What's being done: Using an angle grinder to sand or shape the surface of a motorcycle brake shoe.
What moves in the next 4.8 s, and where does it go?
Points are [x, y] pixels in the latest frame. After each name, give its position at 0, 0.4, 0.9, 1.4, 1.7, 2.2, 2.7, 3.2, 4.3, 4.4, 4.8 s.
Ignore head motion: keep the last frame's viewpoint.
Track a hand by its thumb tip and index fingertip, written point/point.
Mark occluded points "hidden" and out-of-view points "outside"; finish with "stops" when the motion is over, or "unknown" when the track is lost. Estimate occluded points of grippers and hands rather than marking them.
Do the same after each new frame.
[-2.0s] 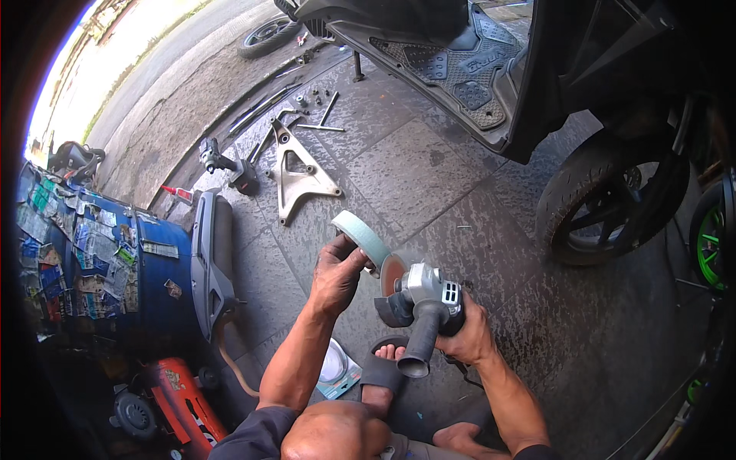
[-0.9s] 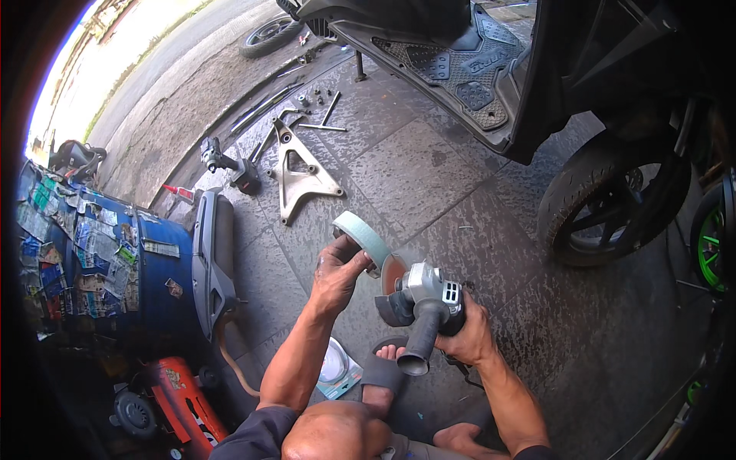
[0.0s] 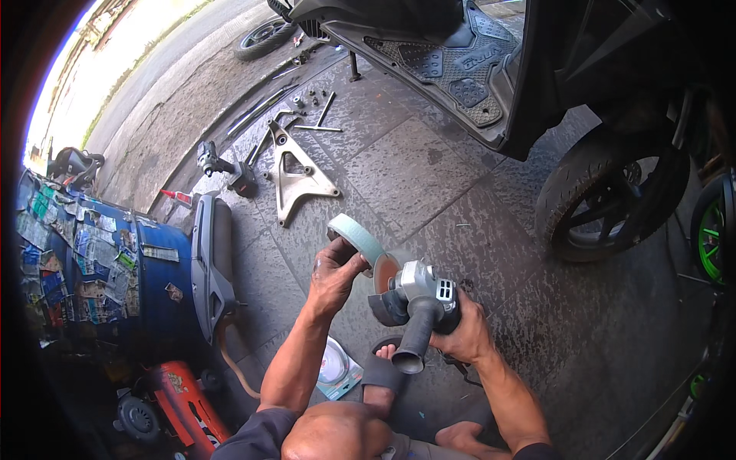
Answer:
left hand: [368, 253]/[369, 245] [369, 254]/[370, 245] [371, 255]/[371, 248] [373, 255]/[373, 247] [372, 257]/[373, 248] [373, 260]/[374, 250] [373, 261]/[374, 251] [372, 264]/[373, 253] stops

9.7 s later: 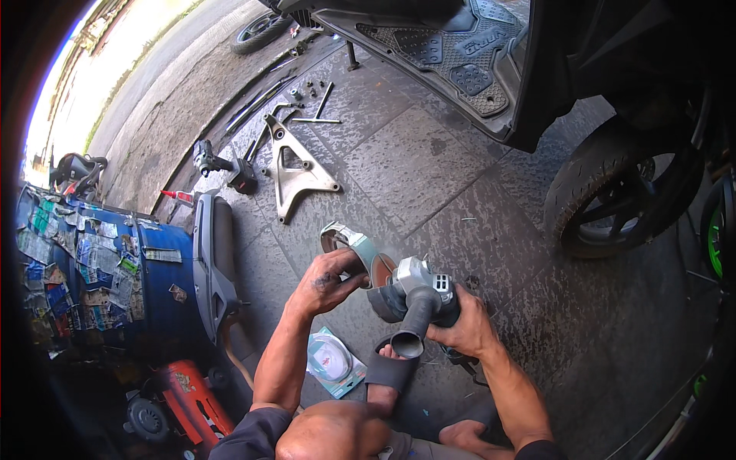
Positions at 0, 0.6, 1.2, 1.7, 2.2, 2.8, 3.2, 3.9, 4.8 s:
angle grinder with side handle: [421, 291] [420, 291] [419, 292] [420, 292] [425, 285] [434, 292] [436, 293] [436, 296] [429, 294]
ring-shaped brake shoe set: [350, 248] [349, 249] [349, 249] [350, 249] [356, 254] [356, 256] [372, 267] [365, 251] [364, 249]
left hand: [364, 279]/[365, 265] [364, 278]/[365, 266] [364, 281]/[363, 270] [364, 283]/[364, 271] [369, 290]/[367, 280] [362, 268]/[366, 257] [363, 256]/[374, 256] [359, 248]/[367, 241] [377, 264]/[384, 260]
right hand: [420, 327]/[439, 291] [419, 327]/[437, 292] [420, 327]/[437, 291] [420, 329]/[438, 290] [424, 323]/[441, 287] [434, 329]/[450, 291] [437, 329]/[451, 291] [436, 331]/[451, 293] [426, 329]/[446, 291]

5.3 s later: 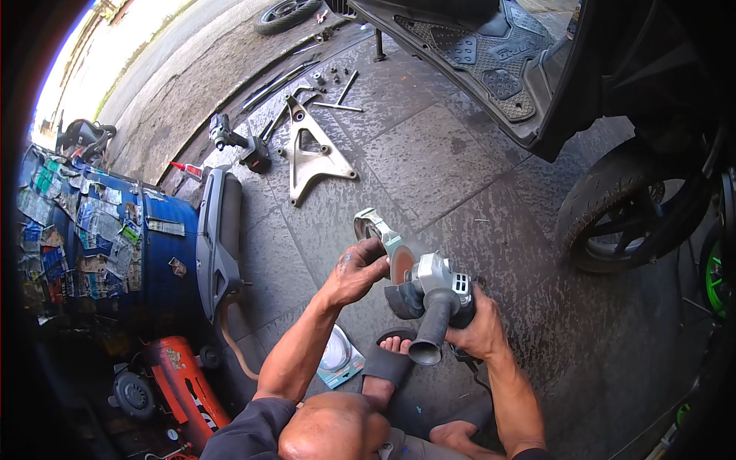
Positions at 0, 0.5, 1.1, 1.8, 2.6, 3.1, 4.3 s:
angle grinder with side handle: [436, 289] [435, 288] [434, 288] [439, 285] [439, 290] [462, 285] [458, 273]
ring-shaped brake shoe set: [378, 237] [378, 237] [374, 235] [375, 239] [372, 240] [369, 254] [375, 268]
left hand: [394, 256]/[399, 252] [393, 258]/[397, 254] [391, 261]/[397, 252] [392, 267]/[396, 258] [389, 264]/[395, 254] [385, 267]/[380, 262] [465, 326]/[445, 318]
right hand: [433, 326]/[455, 289] [431, 326]/[453, 289] [431, 324]/[452, 288] [436, 322]/[457, 288] [437, 325]/[459, 293] [454, 302]/[459, 287] [461, 285]/[449, 285]

